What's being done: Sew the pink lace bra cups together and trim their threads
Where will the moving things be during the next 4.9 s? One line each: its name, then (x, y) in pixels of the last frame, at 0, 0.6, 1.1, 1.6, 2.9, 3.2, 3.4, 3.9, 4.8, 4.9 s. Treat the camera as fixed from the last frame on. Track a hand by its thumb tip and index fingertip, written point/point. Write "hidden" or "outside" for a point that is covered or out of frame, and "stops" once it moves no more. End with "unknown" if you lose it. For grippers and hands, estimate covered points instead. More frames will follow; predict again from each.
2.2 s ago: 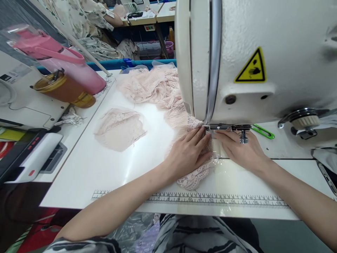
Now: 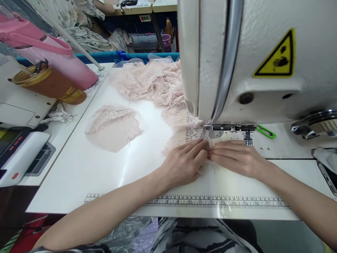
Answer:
pink lace bra cup: (187, 137) (188, 136) (188, 134) (186, 132) (187, 127) (187, 127) (187, 125) (187, 127) (187, 125) (186, 124)
left hand: (177, 158)/(183, 154) (180, 157)/(186, 151) (176, 153)/(186, 147) (171, 151)/(180, 144) (177, 149)/(183, 134) (179, 148)/(184, 133) (181, 148)/(185, 133) (176, 150)/(183, 138) (181, 149)/(181, 144) (181, 148)/(182, 141)
right hand: (195, 155)/(188, 156) (197, 154)/(189, 154) (196, 149)/(190, 149) (190, 150)/(182, 152) (199, 138)/(188, 139) (197, 138)/(189, 137) (196, 137)/(189, 134) (198, 140)/(184, 139) (187, 143)/(183, 145) (189, 143)/(182, 145)

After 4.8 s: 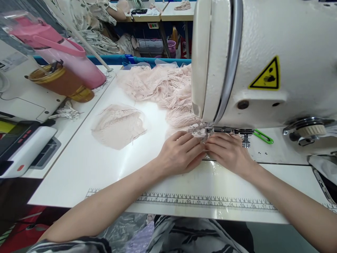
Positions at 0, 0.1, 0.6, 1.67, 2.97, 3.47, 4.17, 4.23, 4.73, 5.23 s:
left hand: (181, 150)/(182, 146) (181, 150)/(183, 142) (176, 146)/(183, 139) (180, 147)/(185, 136) (176, 145)/(181, 140) (177, 147)/(185, 137) (180, 147)/(185, 135) stops
right hand: (187, 145)/(183, 147) (189, 145)/(182, 146) (190, 146)/(184, 148) (195, 140)/(188, 141) (193, 142)/(185, 143) (191, 144)/(182, 147) (192, 144)/(184, 146) stops

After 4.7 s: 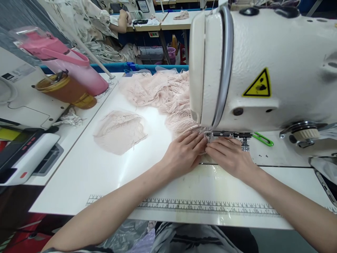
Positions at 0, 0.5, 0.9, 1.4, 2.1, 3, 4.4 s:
pink lace bra cup: (185, 127) (186, 127) (187, 128) (186, 128) (186, 127) (185, 126) (186, 109)
left hand: (181, 151)/(186, 139) (182, 150)/(186, 138) (183, 150)/(186, 139) (181, 153)/(188, 144) (177, 149)/(184, 139) (180, 150)/(183, 138) (177, 129)/(181, 124)

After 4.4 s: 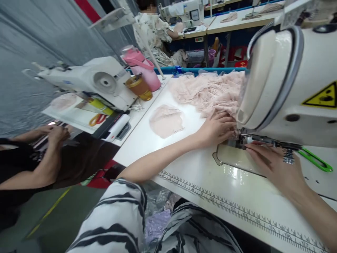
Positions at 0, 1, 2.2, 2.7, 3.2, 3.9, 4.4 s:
pink lace bra cup: (166, 121) (240, 188) (227, 158) (229, 158) (242, 161) (243, 158) (231, 148)
left hand: (209, 130)/(213, 126) (215, 173)/(218, 155) (209, 152)/(218, 142) (209, 152)/(219, 141) (210, 162)/(219, 152) (207, 159)/(207, 147) (209, 150)/(216, 146)
right hand: (228, 150)/(225, 146) (236, 155)/(217, 151) (227, 147)/(218, 140) (231, 149)/(220, 144) (233, 148)/(222, 145) (223, 153)/(218, 154) (223, 155)/(216, 158)

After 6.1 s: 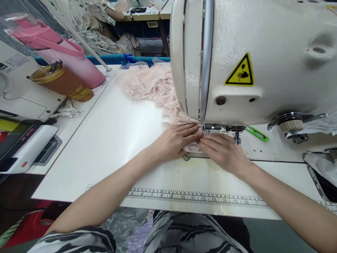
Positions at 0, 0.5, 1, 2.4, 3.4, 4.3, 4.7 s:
pink lace bra cup: (186, 135) (185, 134) (185, 133) (182, 129) (181, 130) (183, 129) (185, 128)
left hand: (164, 142)/(181, 132) (169, 145)/(179, 132) (172, 145)/(180, 133) (168, 143)/(178, 138) (176, 146)/(179, 135) (179, 145)/(180, 134) (178, 144)/(181, 141)
right hand: (186, 144)/(176, 145) (188, 140)/(179, 142) (193, 139)/(184, 138) (186, 142)/(178, 143) (185, 143)/(179, 143) (188, 135)/(187, 136) (189, 137)/(187, 136)

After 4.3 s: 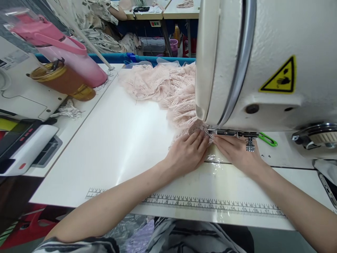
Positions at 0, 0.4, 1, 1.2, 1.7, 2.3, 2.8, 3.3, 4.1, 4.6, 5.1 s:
left hand: (186, 149)/(187, 137) (185, 148)/(188, 144) (181, 154)/(189, 142) (181, 152)/(189, 141) (179, 147)/(188, 140) (172, 144)/(183, 134) (175, 149)/(186, 137) (169, 147)/(184, 136) (177, 150)/(184, 134) (185, 156)/(184, 154) (185, 158)/(186, 153)
right hand: (195, 139)/(194, 140) (196, 140)/(194, 140) (197, 147)/(192, 149) (198, 146)/(194, 149) (195, 148)/(190, 152) (192, 149)/(185, 152) (195, 151)/(186, 153) (192, 151)/(183, 154) (196, 147)/(188, 149) (195, 154)/(190, 151) unknown

